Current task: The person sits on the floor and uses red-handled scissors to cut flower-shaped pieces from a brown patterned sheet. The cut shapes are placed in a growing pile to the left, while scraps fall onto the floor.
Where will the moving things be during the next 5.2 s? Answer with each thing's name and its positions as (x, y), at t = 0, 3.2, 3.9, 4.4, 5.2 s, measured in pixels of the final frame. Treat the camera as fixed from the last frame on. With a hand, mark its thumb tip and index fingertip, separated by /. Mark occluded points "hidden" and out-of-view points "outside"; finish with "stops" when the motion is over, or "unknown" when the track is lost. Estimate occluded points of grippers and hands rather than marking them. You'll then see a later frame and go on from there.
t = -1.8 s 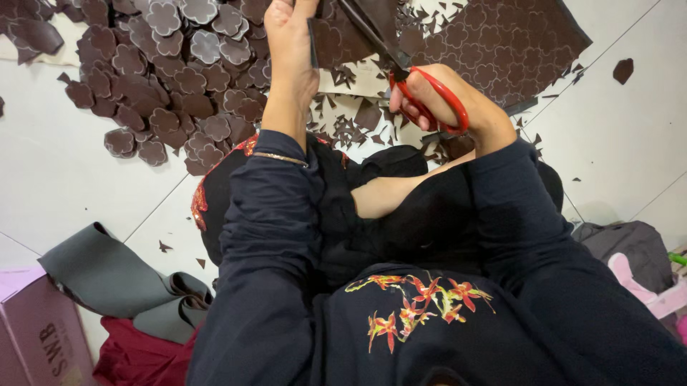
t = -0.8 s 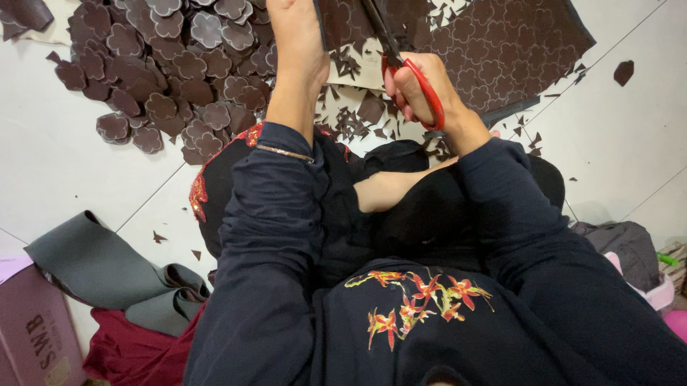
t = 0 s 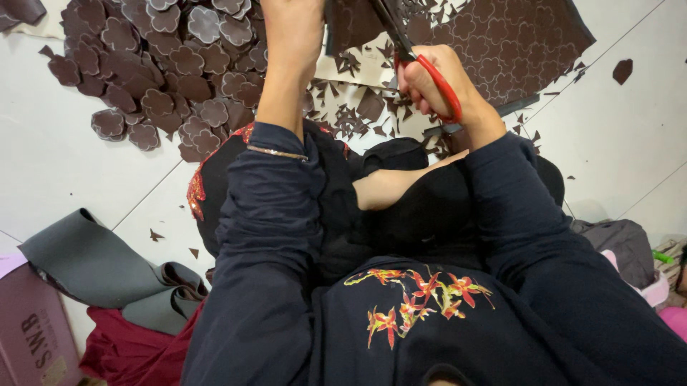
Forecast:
brown flower-patterned sheet with jagged edges: (356, 24) hidden hidden (348, 33) (385, 29)
right hand: (409, 66)/(409, 90) (407, 79)/(417, 90) (414, 70)/(424, 91) (423, 86)/(417, 94) (426, 82)/(401, 90)

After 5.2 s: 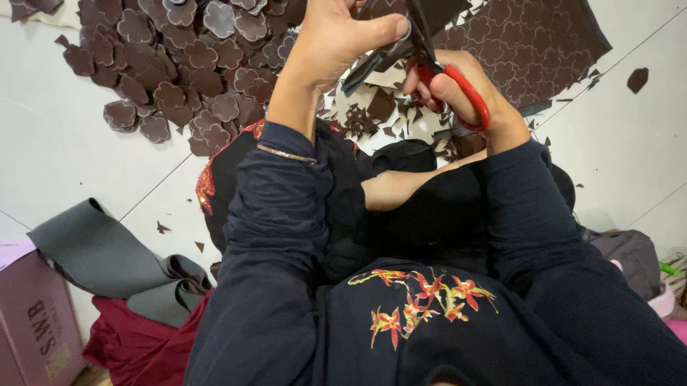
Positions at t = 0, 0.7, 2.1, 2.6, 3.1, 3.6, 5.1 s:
red-handled scissors: (432, 66) (431, 66) (432, 55) (428, 56) (433, 58) (436, 61) (470, 39)
brown flower-patterned sheet with jagged edges: (403, 30) (397, 28) (383, 37) (395, 44) (384, 52) (383, 59) (403, 53)
left hand: (399, 26)/(391, 4) (405, 33)/(400, 3) outside outside outside/(393, 0) outside/(399, 4) (378, 35)/(377, 23)
right hand: (443, 86)/(415, 92) (448, 87)/(406, 88) (441, 71)/(420, 83) (440, 67)/(413, 80) (438, 80)/(409, 73) (434, 86)/(419, 83) (447, 11)/(447, 22)

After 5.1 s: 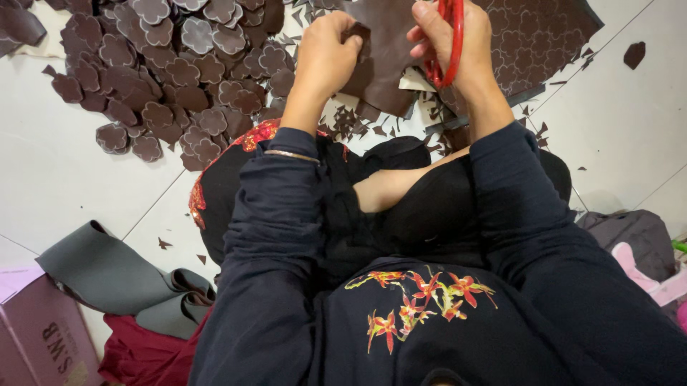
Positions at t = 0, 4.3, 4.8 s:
red-handled scissors: (449, 32) (399, 63) (402, 62)
right hand: (421, 6)/(424, 17) (413, 69)/(395, 75) (402, 63)/(402, 81)

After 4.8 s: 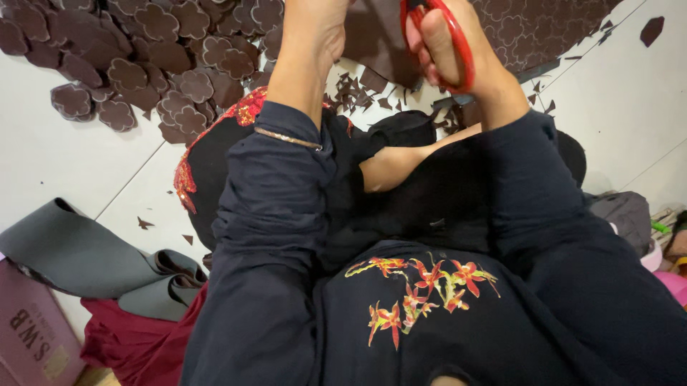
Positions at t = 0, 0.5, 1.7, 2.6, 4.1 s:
red-handled scissors: (432, 27) (382, 127) outside (441, 11) outside
right hand: (438, 29)/(423, 49) (365, 156)/(366, 119) outside (418, 15)/(404, 15) outside

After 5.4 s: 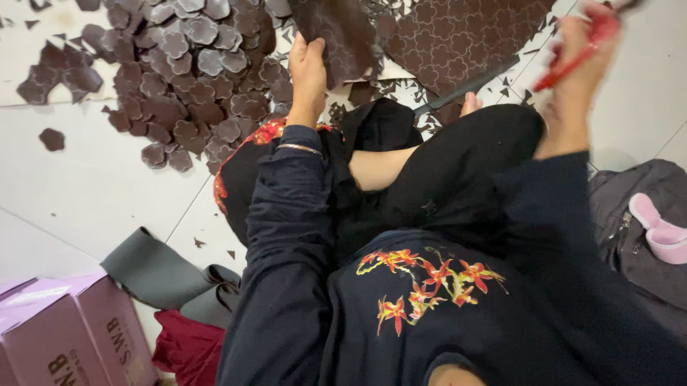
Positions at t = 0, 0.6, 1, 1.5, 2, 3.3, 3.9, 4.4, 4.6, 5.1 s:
red-handled scissors: (585, 43) (536, 203) (552, 190) (565, 184) hidden (611, 144) (515, 208) (526, 251) (529, 251) (585, 251)
brown flower-patterned sheet with jagged edges: (338, 38) (431, 198) outside outside hidden (636, 242) (499, 181) (649, 321) (658, 333) outside
left hand: (323, 36)/(327, 20) (356, 110)/(360, 83) (383, 250)/(388, 210) (515, 281)/(524, 259) outside/(672, 203) (442, 186)/(463, 157) (443, 166)/(425, 126) (499, 221)/(486, 179) (511, 237)/(499, 201) (531, 252)/(455, 156)
right hand: (563, 18)/(590, 4) (517, 199)/(536, 196) (542, 192)/(553, 194) (547, 179)/(581, 174) (551, 180)/(587, 172) (577, 134)/(609, 128) (498, 215)/(502, 200) (510, 264)/(505, 236) (516, 269)/(501, 234) (599, 281)/(542, 240)

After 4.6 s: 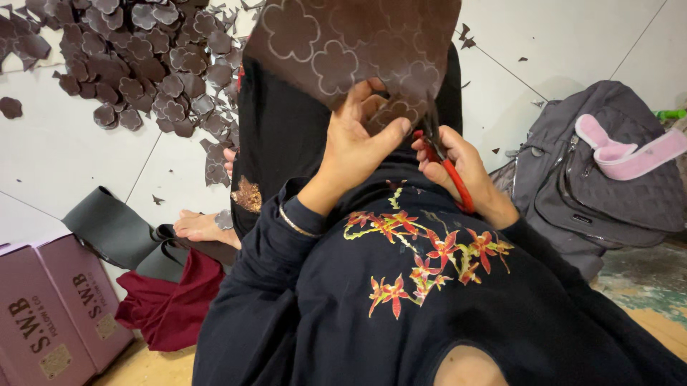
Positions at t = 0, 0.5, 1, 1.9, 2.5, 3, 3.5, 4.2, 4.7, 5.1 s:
red-handled scissors: (440, 152) (477, 132) (583, 97) (449, 154) (442, 146) (441, 145) (444, 142) (444, 142) (442, 150) (449, 158)
brown flower-patterned sheet with jagged edges: (360, 48) (412, 89) (474, 45) (370, 37) (404, 53) (401, 58) (400, 60) (403, 61) (418, 56) (419, 68)
left hand: (403, 124)/(384, 87) (406, 123)/(327, 40) (398, 135)/(410, 77) (381, 89)/(385, 81) (412, 115)/(417, 109) (412, 120)/(416, 112) (412, 124)/(416, 112) (405, 124)/(408, 107) (390, 111)/(390, 99) (393, 121)/(380, 61)
right hand: (426, 168)/(418, 143) (487, 156)/(444, 134) (505, 106)/(533, 46) (450, 180)/(436, 159) (449, 169)/(415, 142) (455, 171)/(417, 143) (455, 171)/(421, 144) (453, 173)/(424, 145) (445, 181)/(427, 159) (456, 196)/(431, 167)

